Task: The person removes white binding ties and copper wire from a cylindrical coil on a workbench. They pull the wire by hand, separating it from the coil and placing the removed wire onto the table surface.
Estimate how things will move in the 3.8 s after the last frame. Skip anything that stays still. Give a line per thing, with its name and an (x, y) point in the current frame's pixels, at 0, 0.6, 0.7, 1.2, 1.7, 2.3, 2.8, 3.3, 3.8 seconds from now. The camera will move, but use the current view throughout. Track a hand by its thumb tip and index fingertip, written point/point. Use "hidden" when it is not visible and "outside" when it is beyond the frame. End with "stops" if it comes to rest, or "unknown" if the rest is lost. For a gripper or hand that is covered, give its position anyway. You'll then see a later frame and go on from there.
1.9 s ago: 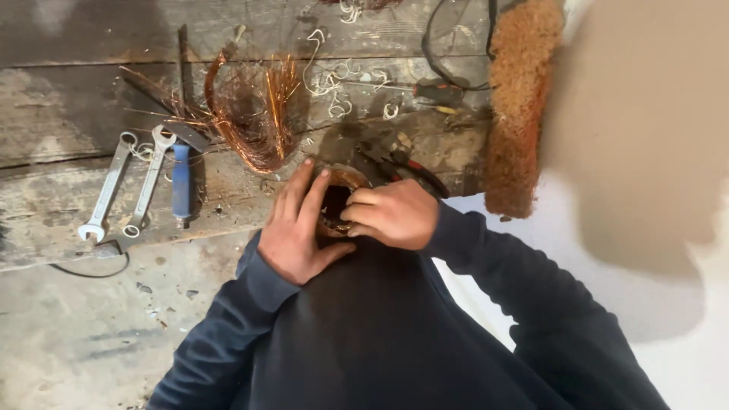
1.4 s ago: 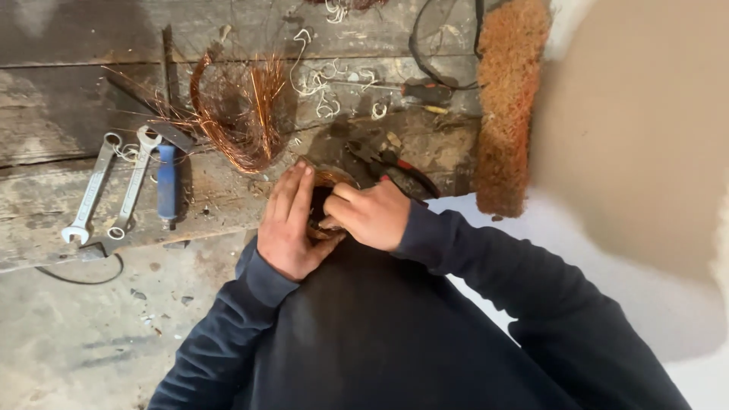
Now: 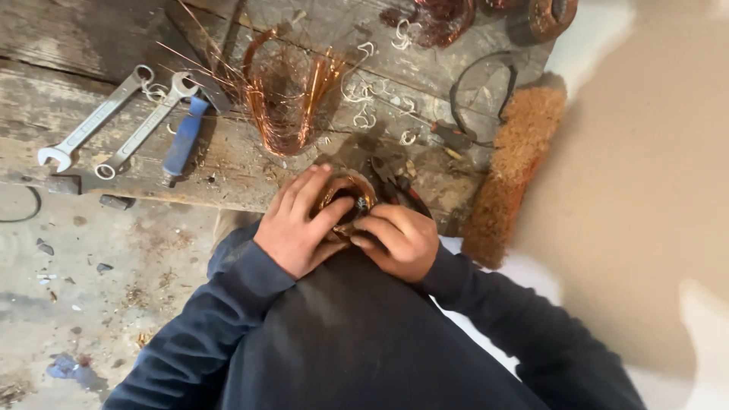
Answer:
cylindrical motor stator with copper coil: (345, 203) (357, 198) (357, 198) (358, 198) (357, 200) (356, 200) (341, 196) (328, 210) (338, 204)
left hand: (343, 241)/(348, 196) (331, 233)/(341, 219) (333, 232)/(340, 220) (337, 233)/(345, 219) (337, 236)/(343, 220) (328, 237)/(337, 223) (333, 246)/(339, 221) (357, 242)/(318, 176) (348, 238)/(343, 168)
right hand: (356, 238)/(360, 223) (366, 239)/(352, 230) (370, 237)/(352, 226) (370, 234)/(359, 222) (383, 237)/(353, 223) (361, 244)/(356, 227) (342, 217)/(348, 213) (336, 225)/(346, 214) (340, 230)/(346, 222)

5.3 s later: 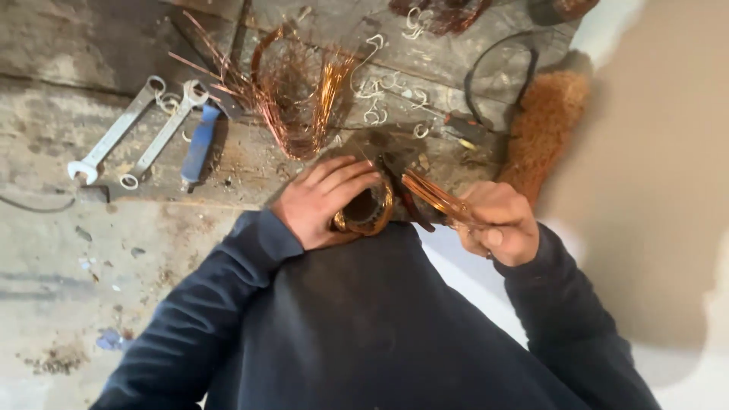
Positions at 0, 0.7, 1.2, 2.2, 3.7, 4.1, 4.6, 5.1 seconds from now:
cylindrical motor stator with copper coil: (362, 203) (399, 204) (386, 204) (368, 211) (364, 208) (370, 203) (371, 203) (382, 211)
bundle of copper wire: (442, 203) (335, 117) hidden hidden hidden hidden hidden hidden
bundle of copper wire: hidden hidden hidden hidden hidden hidden (400, 248) (322, 116)
left hand: (352, 237)/(376, 174) (327, 128)/(326, 117) (364, 239)/(388, 174) (373, 232)/(384, 174) (364, 229)/(382, 173) (358, 230)/(381, 175) (368, 237)/(379, 175) (368, 243)/(377, 174)
right hand: (488, 235)/(494, 242) (395, 245)/(401, 216) (375, 233)/(384, 225) (374, 207)/(377, 207) (369, 235)/(377, 226) (365, 235)/(381, 239) (405, 277)/(441, 289) (332, 133)/(348, 109)

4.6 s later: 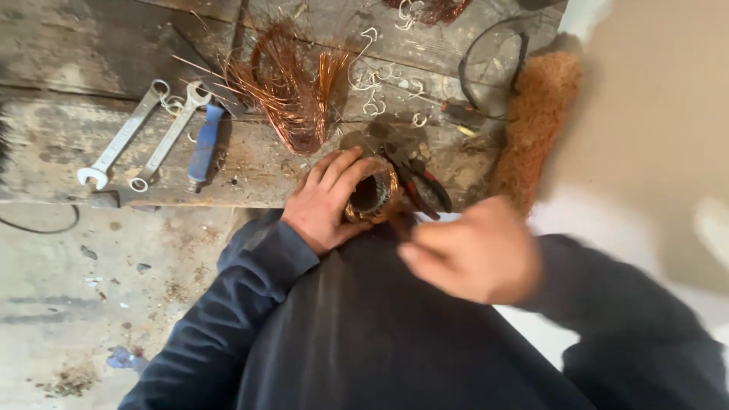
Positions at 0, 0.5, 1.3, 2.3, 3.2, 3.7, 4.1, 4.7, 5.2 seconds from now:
cylindrical motor stator with copper coil: (367, 190) (379, 198) (376, 193) (365, 197) (374, 198) (391, 197) (391, 197) (385, 192) (377, 197)
bundle of copper wire: (401, 227) (308, 108) hidden hidden hidden hidden hidden hidden hidden
bundle of copper wire: hidden hidden hidden hidden (456, 214) (323, 102) (300, 83) hidden hidden
left hand: (368, 226)/(371, 161) (369, 233)/(370, 162) (365, 232)/(378, 164) (360, 229)/(375, 163) (360, 238)/(371, 167) (324, 150)/(311, 105) (297, 95)/(297, 102) (343, 177)/(357, 146) (357, 184)/(356, 144)
right hand: (409, 254)/(446, 262) (320, 124)/(333, 99) (371, 212)/(374, 208) (366, 222)/(374, 221) (498, 251)/(480, 259) (338, 145)/(353, 136) (395, 154)/(400, 121) (386, 179)/(387, 159) (393, 188)/(389, 171)

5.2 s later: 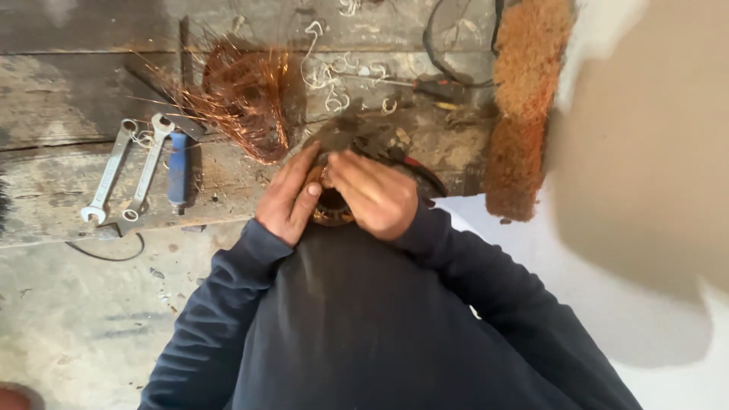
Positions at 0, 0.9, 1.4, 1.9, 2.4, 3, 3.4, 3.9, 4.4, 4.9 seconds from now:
cylindrical motor stator with copper coil: (330, 196) (336, 188) (330, 195) (331, 192) (327, 196) (283, 213) (295, 212) (287, 202) (279, 209) (279, 209)
bundle of copper wire: hidden hidden hidden (336, 206) (356, 193) (284, 251) (300, 240) (371, 256) (389, 208) (265, 232)
left hand: (316, 185)/(310, 142) (331, 223)/(333, 151) (348, 221)/(339, 155) (348, 228)/(330, 159) (354, 234)/(331, 161) (328, 165)/(355, 161) (347, 180)/(361, 181) (340, 162)/(345, 165) (279, 167)/(298, 157) (302, 248)/(302, 163)
right hand: (349, 183)/(336, 166) (333, 203)/(349, 200) (332, 206)/(353, 207) (348, 211)/(367, 213) (389, 198)/(382, 201) (319, 257)/(328, 244) (313, 253)/(337, 247) (376, 274)/(409, 280) (429, 250)/(450, 253) (274, 260)/(311, 240)

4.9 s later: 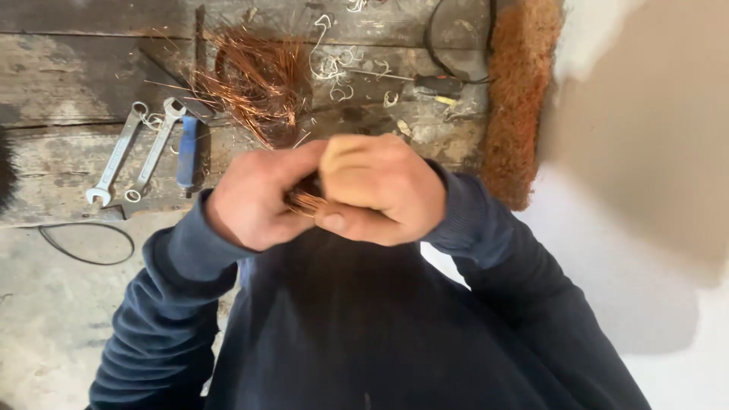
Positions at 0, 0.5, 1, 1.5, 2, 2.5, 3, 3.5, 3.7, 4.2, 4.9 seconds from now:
cylindrical motor stator with copper coil: (310, 191) (326, 193) (326, 195) (319, 190) (312, 186) (316, 194) (312, 192) (316, 191) (313, 191) (304, 198) (311, 200)
bundle of copper wire: (306, 204) (266, 56) hidden hidden hidden hidden hidden hidden hidden hidden hidden
bundle of copper wire: hidden hidden (364, 235) (248, 41) hidden hidden hidden hidden hidden hidden hidden
left hand: (333, 224)/(339, 143) (261, 90)/(249, 33) (321, 151)/(344, 152) (244, 47)/(225, 1) (286, 150)/(298, 122) (298, 162)/(305, 137) (299, 151)/(311, 135) (327, 150)/(334, 145) (336, 148)/(343, 140) (342, 153)/(353, 154) (340, 155)/(347, 162)
right hand: (322, 224)/(352, 210) (332, 181)/(310, 157) (361, 206)/(358, 190) (249, 63)/(233, 40) (328, 188)/(311, 159) (335, 194)/(319, 185) (336, 199)/(319, 191) (331, 217)/(310, 200) (329, 220)/(310, 202) (307, 226)/(321, 218) (328, 225)/(352, 222)

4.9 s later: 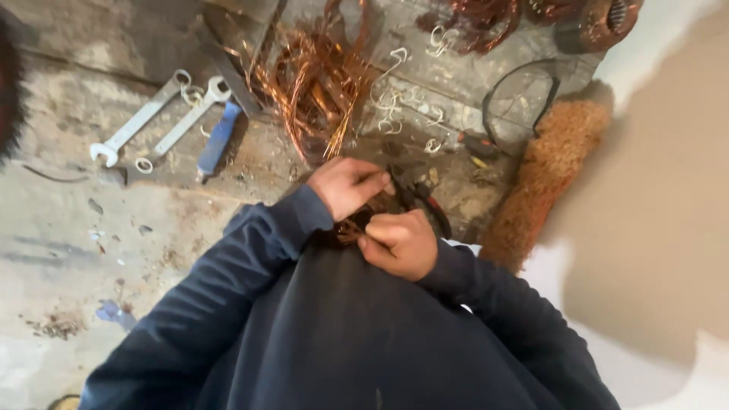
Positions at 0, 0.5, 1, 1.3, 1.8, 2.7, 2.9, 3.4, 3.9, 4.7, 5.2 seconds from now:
cylindrical motor stator with copper coil: (358, 216) (359, 213) (359, 213) (349, 209) (355, 216) (362, 211) (363, 211) (361, 215) (361, 217) (367, 216) (382, 212)
bundle of copper wire: (351, 233) (403, 124) (330, 66) (347, 78) (347, 78) (347, 78) (347, 78) (347, 78) hidden hidden hidden
left hand: (386, 179)/(386, 185) (338, 157)/(352, 141) (324, 91)/(314, 43) (325, 144)/(320, 106) (348, 155)/(365, 137) (359, 158)/(373, 152) (359, 159)/(374, 155) (362, 160)/(374, 155) (367, 161)/(374, 156) (371, 166)/(378, 156) (366, 224)/(357, 209)
right hand: (360, 242)/(384, 245) (389, 171)/(402, 165) (374, 195)/(360, 173) (363, 216)/(351, 199) (357, 213)/(353, 188) (376, 226)/(366, 216) (375, 227)/(363, 212) (369, 222)/(365, 202) (376, 220)/(367, 207) (392, 222)/(382, 212) (388, 209)/(395, 206)

